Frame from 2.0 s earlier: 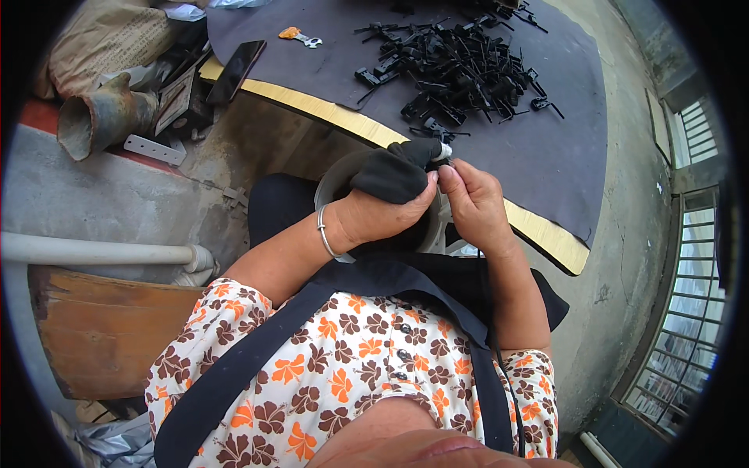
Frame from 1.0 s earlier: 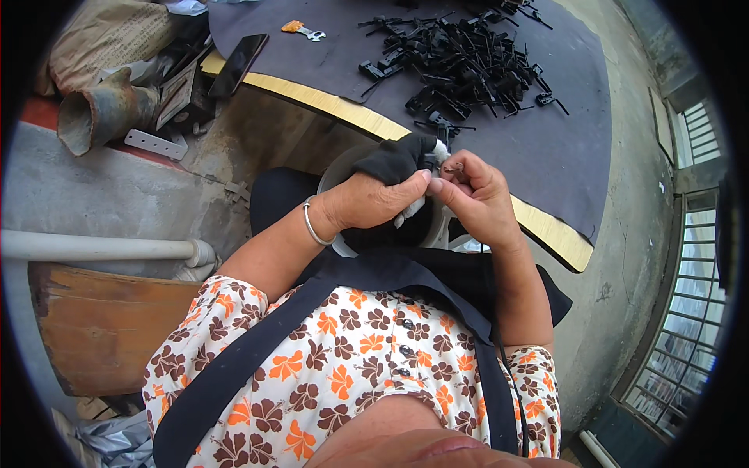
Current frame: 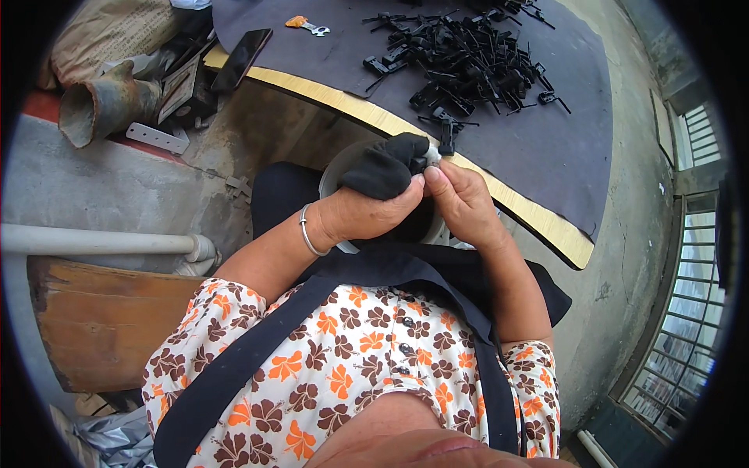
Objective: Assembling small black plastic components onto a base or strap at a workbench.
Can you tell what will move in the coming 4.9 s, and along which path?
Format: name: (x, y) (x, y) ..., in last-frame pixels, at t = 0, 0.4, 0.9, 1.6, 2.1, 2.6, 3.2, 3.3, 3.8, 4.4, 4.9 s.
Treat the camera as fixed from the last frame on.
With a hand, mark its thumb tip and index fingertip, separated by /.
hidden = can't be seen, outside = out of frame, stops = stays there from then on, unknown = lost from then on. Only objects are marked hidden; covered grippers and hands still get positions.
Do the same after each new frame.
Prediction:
black plastic part: (447, 136) (447, 136) (463, 133) (447, 163) (435, 158) (416, 133) (433, 154) (438, 152) hidden hidden hidden
black plastic part: (440, 116) (440, 116) (440, 116) (440, 116) (440, 116) (440, 116) (440, 116) (440, 116) (455, 127) (447, 145) (446, 157)
small metal trimming blade: (435, 165) (449, 168) (479, 171) (461, 158) (445, 152) (460, 169) (444, 158) hidden hidden hidden (453, 154)
left hand: (423, 175)/(426, 166) (387, 143)/(400, 133) (407, 150)/(418, 157) (444, 173)/(447, 154) (432, 172)/(434, 156) (421, 149)/(428, 136) (432, 169)/(438, 155) (430, 172)/(430, 168) (416, 158)/(420, 134) (441, 148)/(440, 138) (435, 166)/(439, 156)
right hand: (426, 171)/(429, 187) (430, 172)/(446, 169) (461, 155)/(473, 136) (447, 155)/(459, 166) (437, 158)/(432, 173) (447, 169)/(449, 164) (440, 163)/(445, 178) (435, 163)/(439, 179) (460, 136)/(470, 128) (436, 175)/(450, 166) (447, 158)/(453, 171)

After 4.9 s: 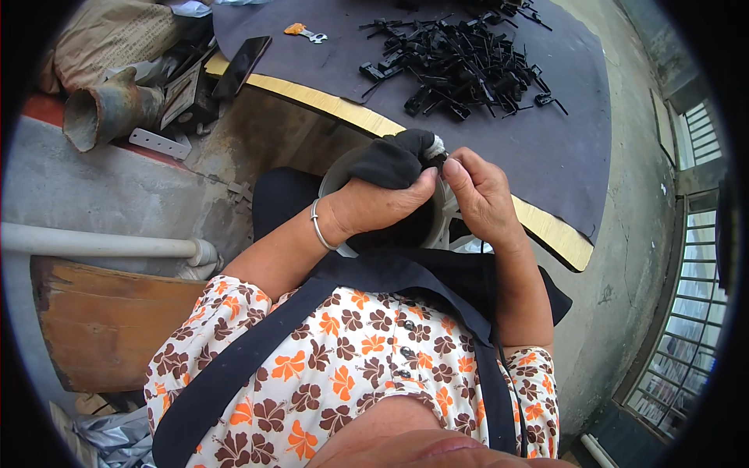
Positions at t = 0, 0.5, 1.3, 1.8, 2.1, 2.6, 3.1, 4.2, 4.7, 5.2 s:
black plastic part: (419, 102) (419, 102) (419, 102) (419, 102) (427, 122) (440, 157) (450, 149) (434, 159) (438, 160) (426, 145)
small metal trimming blade: (449, 158) (445, 162) (438, 169) (451, 160) (453, 164) (452, 168) (451, 172) hidden hidden (442, 173)
left hand: (431, 171)/(436, 160) (435, 174)/(435, 166) (426, 172)/(434, 152) (408, 154)/(396, 138) (417, 111)/(413, 99) (427, 157)/(428, 149) (440, 163)/(444, 136) (436, 167)/(440, 147) (436, 168)/(443, 151) (432, 159)/(435, 141)
right hand: (442, 162)/(450, 175) (440, 165)/(438, 180) (437, 171)/(443, 181) (439, 167)/(448, 190) (442, 168)/(453, 183) (441, 169)/(445, 166) (428, 183)/(436, 204) (445, 160)/(443, 177) (444, 159)/(435, 180) (449, 171)/(450, 164)

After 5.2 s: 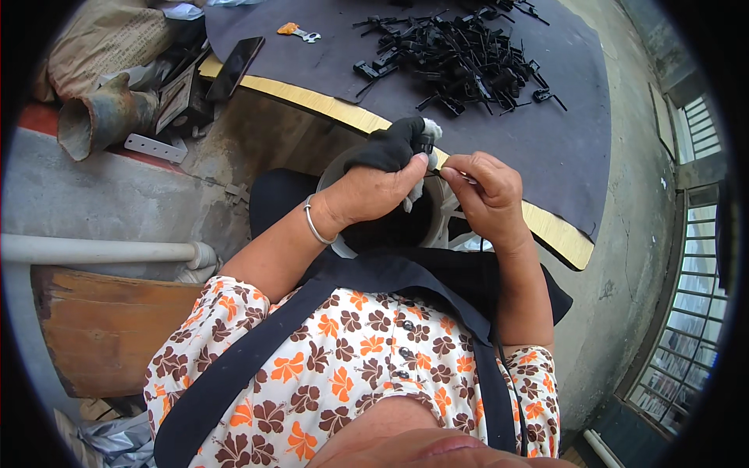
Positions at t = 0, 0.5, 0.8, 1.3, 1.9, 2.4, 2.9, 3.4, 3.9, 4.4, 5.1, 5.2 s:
black plastic part: (424, 145) (431, 157) (427, 171) hidden hidden hidden hidden hidden hidden hidden hidden hidden
black plastic part: (451, 104) (451, 104) (451, 104) (448, 116) (437, 154) (433, 158) (431, 153) (411, 133) (429, 152) hidden hidden hidden
black plastic part: hidden hidden hidden hidden hidden hidden hidden hidden hidden (493, 94) (472, 162) (432, 193)
small metal trimming blade: (440, 173) (442, 162) (435, 164) hidden hidden (455, 150) (448, 157) (440, 164) (440, 156) hidden hidden hidden
left hand: (430, 160)/(433, 141) (429, 169)/(440, 156) (423, 182)/(415, 169) (422, 154)/(418, 143) (443, 162)/(448, 145) (434, 168)/(442, 149) (426, 162)/(435, 143) (416, 146)/(424, 122) (423, 165)/(434, 152) (403, 180)/(407, 158) (406, 152)/(413, 127) (413, 192)/(428, 166)
right hand: (447, 171)/(448, 164) (440, 166)/(446, 182) (435, 165)/(443, 182) (453, 128)/(466, 115) (449, 151)/(447, 148) (444, 152)/(453, 162) (432, 152)/(432, 168) (438, 165)/(440, 157) (433, 159)/(439, 177) (475, 95)/(496, 84) (476, 162)/(492, 170) (447, 193)/(459, 198)

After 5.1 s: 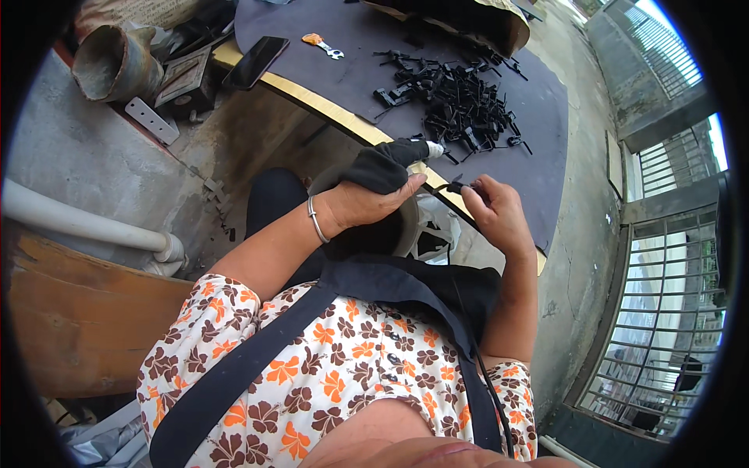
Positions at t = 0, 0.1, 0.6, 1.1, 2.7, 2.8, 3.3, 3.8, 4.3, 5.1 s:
black plastic part: (462, 188) (435, 208) (425, 199) (415, 199) (400, 193) hidden hidden hidden hidden hidden
black plastic part: hidden (412, 144) (412, 144) (412, 144) (412, 144) (412, 144) (403, 165) (410, 194) (408, 185) (408, 184)
left hand: (422, 173)/(430, 154) (425, 205)/(435, 186) (416, 208)/(425, 194) (413, 213)/(415, 196) (403, 209)/(410, 189) (396, 205)/(401, 183) (400, 173)/(405, 151) (416, 207)/(425, 191) (409, 196)/(415, 174) (407, 200)/(418, 178)
right hand: (467, 188)/(475, 196) (446, 210)/(451, 215) (417, 208)/(431, 210) (419, 201)/(422, 217) (403, 198)/(406, 215) (415, 183)/(424, 197) (414, 186)/(414, 196) (416, 186)/(426, 192) (416, 191)/(419, 205) (418, 180)/(404, 201)

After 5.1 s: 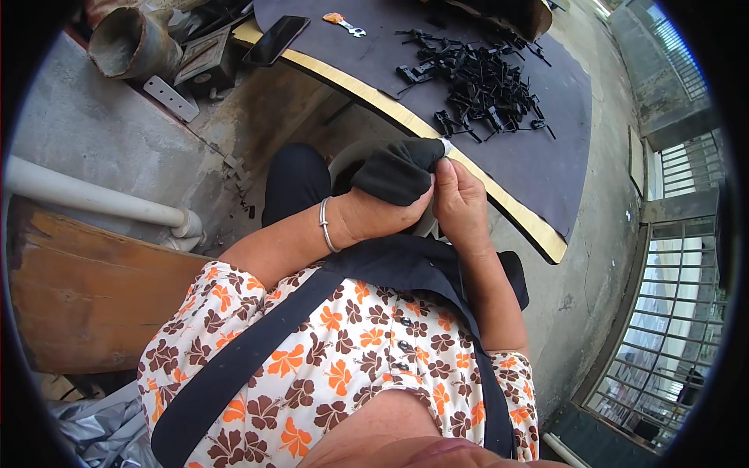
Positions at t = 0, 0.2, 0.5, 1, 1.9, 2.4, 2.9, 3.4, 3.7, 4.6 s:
black plastic part: (444, 122) (444, 122) (444, 122) (444, 122) (451, 124) (430, 138) (434, 152) (431, 159) (429, 150) (428, 168)
small metal trimming blade: hidden hidden (431, 185) (451, 174) hidden hidden (457, 155) (444, 170) (437, 179) hidden
left hand: (430, 178)/(442, 156) (431, 173)/(437, 149) (431, 165)/(433, 136) (429, 178)/(440, 167) (410, 148)/(406, 139) (433, 148)/(429, 144) (433, 166)/(437, 159) (431, 171)/(430, 161) (429, 160)/(429, 154) (427, 183)/(427, 175)
right hand: (442, 158)/(427, 179) (443, 169)/(428, 185) (430, 190)/(429, 179) (439, 177)/(442, 184) (457, 142)/(457, 135) (445, 166)/(444, 157) (447, 154)/(448, 168) (437, 157)/(424, 174) (433, 178)/(432, 173) (425, 173)/(420, 192)

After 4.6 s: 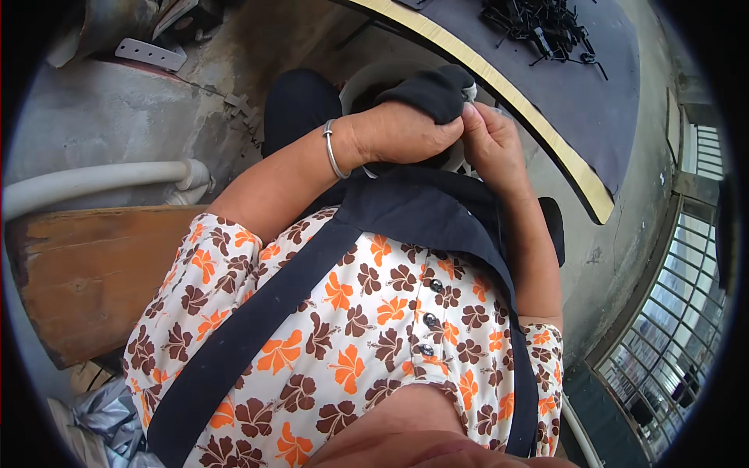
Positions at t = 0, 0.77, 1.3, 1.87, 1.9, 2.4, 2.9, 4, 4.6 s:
black plastic part: hidden hidden (447, 107) (499, 92) (501, 94) (489, 85) (477, 76) (473, 87) hidden
small metal trimming blade: hidden (477, 134) (494, 125) (528, 110) (528, 103) hidden hidden hidden hidden
left hand: (464, 115)/(462, 106) (393, 155)/(392, 155) (441, 118)/(448, 101) (498, 104)/(505, 87) (495, 107)/(504, 91) (471, 104)/(489, 85) (485, 94)/(499, 68) (471, 111)/(475, 96) (478, 76)/(481, 57)
right hand: (460, 103)/(453, 125) (461, 139)/(470, 157) (444, 139)/(449, 126) (496, 106)/(511, 112) (496, 104)/(513, 113) (481, 97)/(486, 118) (490, 102)/(479, 104) (472, 94)/(466, 114) (512, 74)/(519, 77)

